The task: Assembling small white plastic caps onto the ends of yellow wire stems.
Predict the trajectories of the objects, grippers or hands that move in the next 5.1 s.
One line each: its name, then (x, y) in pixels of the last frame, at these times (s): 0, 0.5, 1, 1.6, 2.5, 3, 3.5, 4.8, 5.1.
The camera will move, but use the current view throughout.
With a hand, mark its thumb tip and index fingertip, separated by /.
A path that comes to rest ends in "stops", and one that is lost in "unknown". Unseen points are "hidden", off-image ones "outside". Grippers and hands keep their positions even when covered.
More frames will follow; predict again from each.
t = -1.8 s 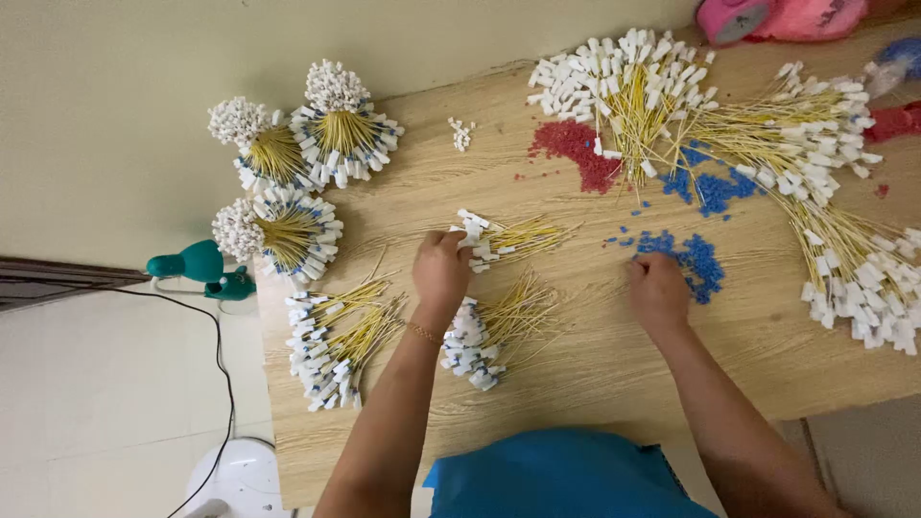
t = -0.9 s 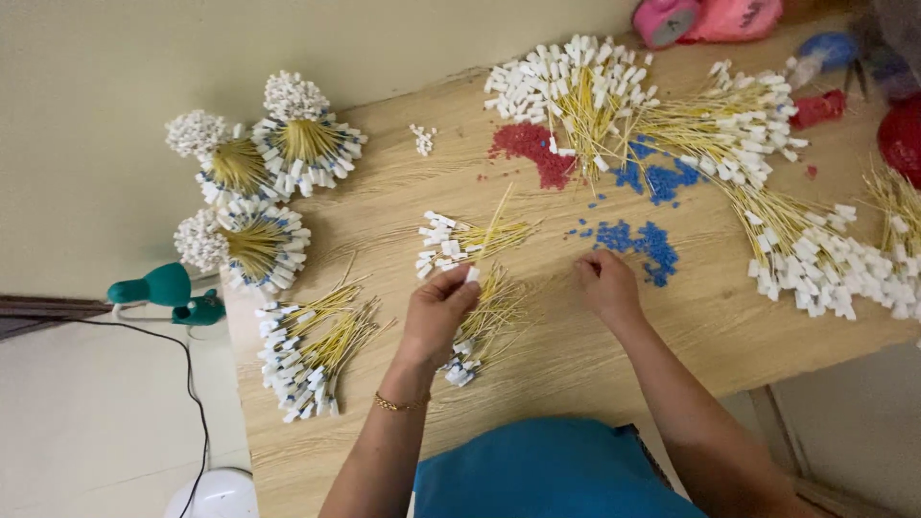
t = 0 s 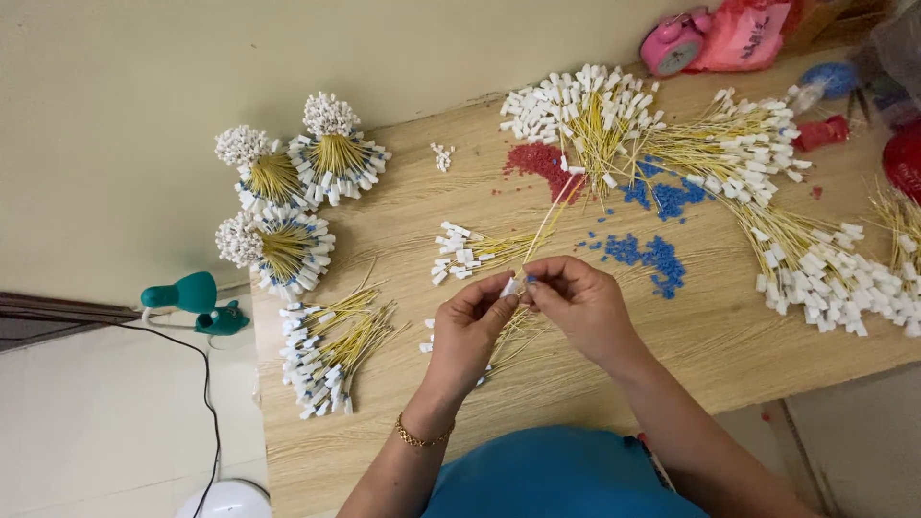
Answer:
yellow wire with white cap: (528, 255) (530, 250) (495, 290) hidden hidden hidden hidden hidden hidden
yellow wire with white cap: hidden hidden hidden hidden (506, 262) (531, 247) (521, 244) hidden hidden
small blue plastic insert: (530, 279) (518, 280) (492, 296) hidden hidden hidden hidden hidden hidden
small blue plastic insert: hidden hidden hidden hidden (534, 265) (517, 275) hidden hidden hidden
left hand: (511, 299)/(514, 278) (513, 297)/(516, 279) (487, 306)/(488, 293) (453, 272)/(451, 260) (484, 273)/(492, 262) (511, 292)/(512, 275) (511, 290)/(512, 272) (441, 282)/(437, 270) (434, 283)/(433, 276)
right hand: (534, 288)/(528, 276) (523, 291)/(515, 273) (518, 299)/(512, 282) (582, 249)/(589, 248) (538, 270)/(535, 256) (523, 282)/(522, 274) (519, 289)/(515, 275) (594, 279)/(602, 282) (583, 298)/(585, 293)

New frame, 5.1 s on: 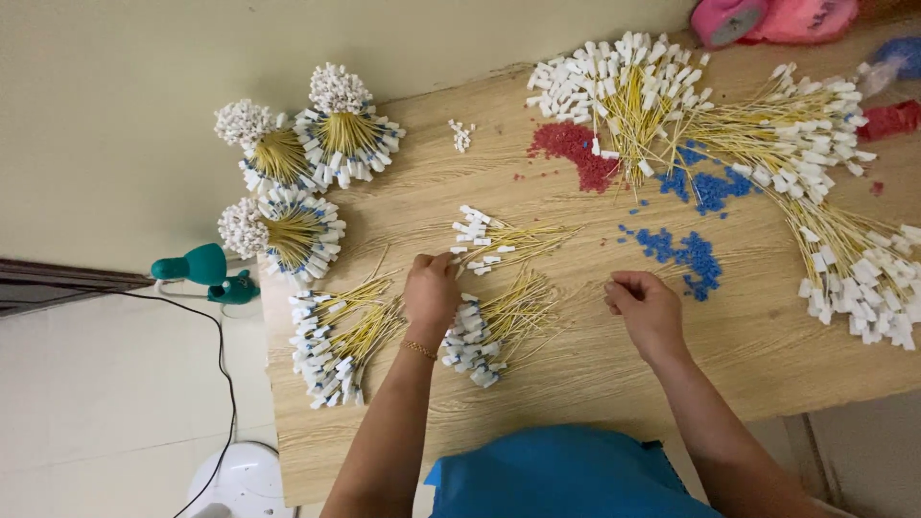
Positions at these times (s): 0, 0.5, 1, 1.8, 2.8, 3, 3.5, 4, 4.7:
yellow wire with white cap: hidden hidden hidden hidden hidden (469, 265) (526, 231) (564, 240) (558, 234)
left hand: (454, 265)/(452, 257) (457, 264)/(455, 256) (517, 277)/(520, 261) (533, 291)/(538, 273) (459, 276)/(450, 271) (455, 266)/(450, 261) (505, 271)/(521, 270) (556, 296)/(565, 275) (545, 290)/(555, 273)
right hand: (610, 286)/(613, 280) (571, 282)/(566, 269) (542, 287)/(539, 270) (549, 294)/(535, 279) (614, 239)/(624, 237) (614, 247)/(617, 245) (550, 267)/(542, 265) (564, 274)/(562, 269) (554, 276)/(549, 269)

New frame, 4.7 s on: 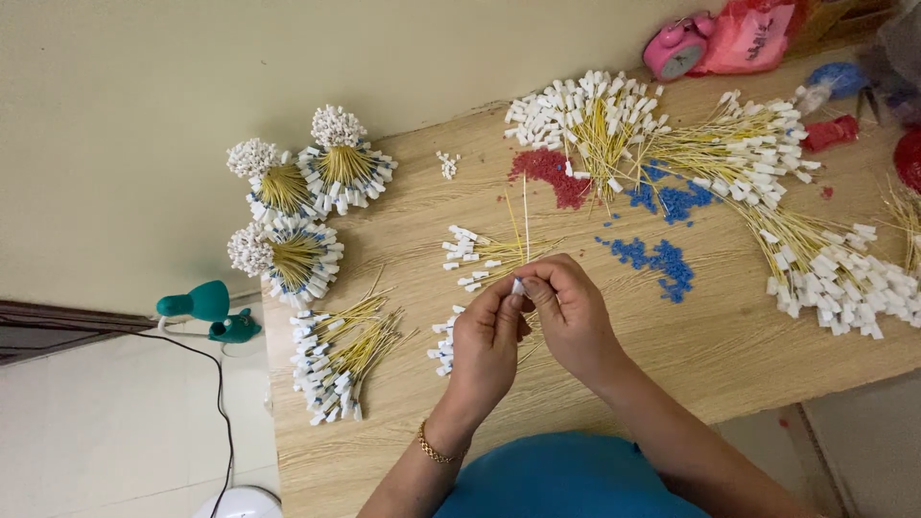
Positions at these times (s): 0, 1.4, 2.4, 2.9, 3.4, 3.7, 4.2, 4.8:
yellow wire with white cap: (527, 245) (488, 302) hidden hidden hidden hidden hidden hidden
yellow wire with white cap: hidden hidden (483, 289) (538, 254) (533, 248) (534, 250) (485, 301) hidden
left hand: (518, 296)/(527, 281) (460, 311)/(463, 305) (467, 298)/(462, 291) (518, 301)/(517, 281) (514, 298)/(521, 277) (508, 296)/(517, 277) (459, 316)/(464, 307) (469, 292)/(463, 281)
right hand: (526, 282)/(521, 276) (580, 265)/(584, 256) (578, 277)/(574, 272) (519, 288)/(517, 281) (526, 285)/(521, 277) (519, 292)/(514, 277) (552, 285)/(549, 278) (603, 245)/(607, 243)

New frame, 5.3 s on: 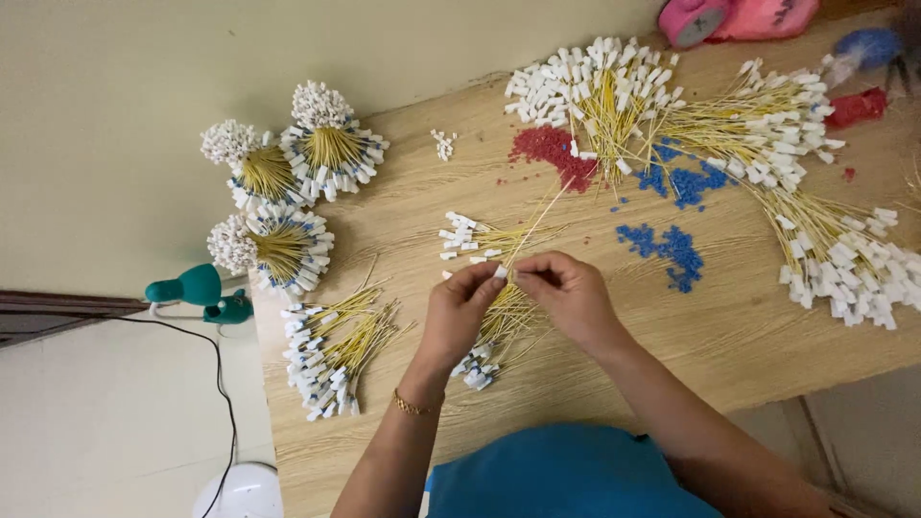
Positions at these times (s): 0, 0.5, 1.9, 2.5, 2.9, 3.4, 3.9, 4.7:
yellow wire with white cap: hidden hidden hidden hidden (488, 267) (519, 256) (533, 256) (473, 297)
left hand: (498, 282)/(501, 270) (510, 296)/(513, 280) (486, 290)/(490, 279) (458, 280)/(459, 273) (474, 276)/(469, 269) (500, 299)/(503, 280) (518, 304)/(519, 286) (448, 315)/(442, 302)
right hand: (521, 279)/(521, 270) (521, 282)/(513, 275) (505, 292)/(495, 276) (610, 246)/(622, 248) (584, 264)/(589, 263) (529, 289)/(520, 277) (528, 293)/(519, 282) (600, 252)/(608, 244)

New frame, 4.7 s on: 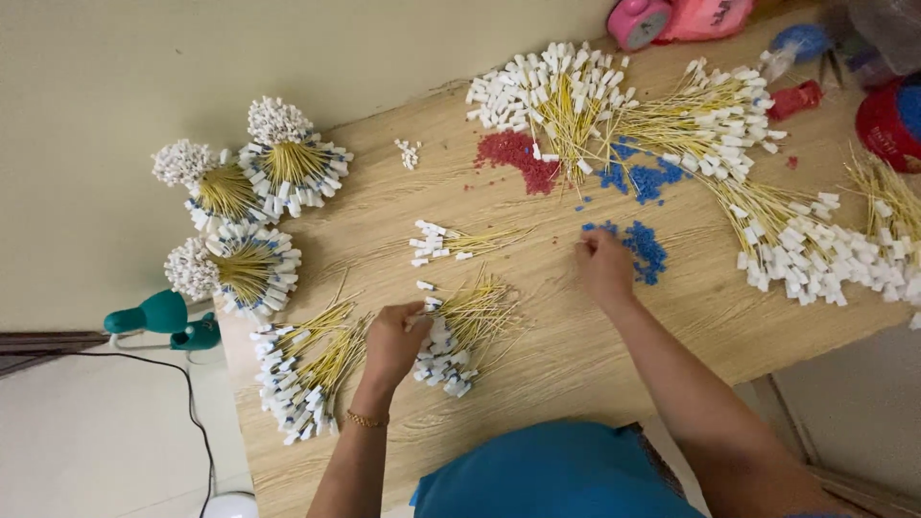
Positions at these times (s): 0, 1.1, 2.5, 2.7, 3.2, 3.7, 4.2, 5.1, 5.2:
yellow wire with white cap: hidden (498, 246) (499, 275) (457, 302) hidden hidden hidden hidden hidden
yellow wire with white cap: hidden hidden hidden hidden hidden (454, 271) (485, 250) (490, 259) (490, 262)
left hand: (429, 318)/(423, 306) (484, 281)/(479, 264) (477, 304)/(480, 294) (436, 319)/(439, 310) (420, 271)/(416, 261) (440, 277)/(436, 273) (468, 293)/(473, 283) (480, 305)/(478, 290) (476, 302)/(479, 287)
right hand: (576, 246)/(583, 238) (522, 274)/(520, 268) (494, 304)/(483, 290) (551, 255)/(551, 245) (576, 215)/(585, 210) (549, 227)/(552, 229) (481, 291)/(472, 285) (488, 291)/(482, 285) (486, 294)/(480, 284)

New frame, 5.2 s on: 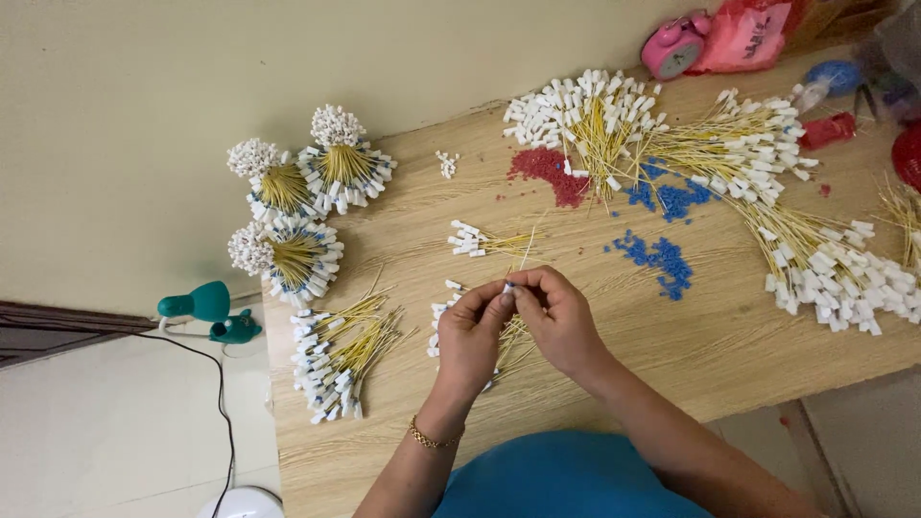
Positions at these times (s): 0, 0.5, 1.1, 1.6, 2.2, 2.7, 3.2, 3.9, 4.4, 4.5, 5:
yellow wire with white cap: (522, 262) (515, 257) (484, 299) hidden hidden hidden hidden hidden hidden hidden hidden
yellow wire with white cap: hidden hidden hidden hidden (491, 257) (514, 253) (515, 264) hidden hidden hidden hidden
left hand: (507, 299)/(510, 286) (502, 294)/(504, 282) (464, 308)/(463, 303) (468, 273)/(466, 264) (473, 260)/(466, 250) (504, 297)/(507, 284) (488, 299)/(492, 289) (470, 272)/(468, 265) (461, 268)/(455, 263) (467, 278)/(459, 273) (491, 297)/(490, 282)
right hand: (517, 292)/(512, 283) (511, 296)/(502, 278) (540, 280)/(541, 271) (607, 255)/(618, 256) (559, 271)/(560, 265) (512, 284)/(509, 277) (506, 304)/(497, 292) (616, 223)/(622, 222) (610, 220)/(621, 215) (612, 222)/(616, 217) (541, 261)/(538, 255)

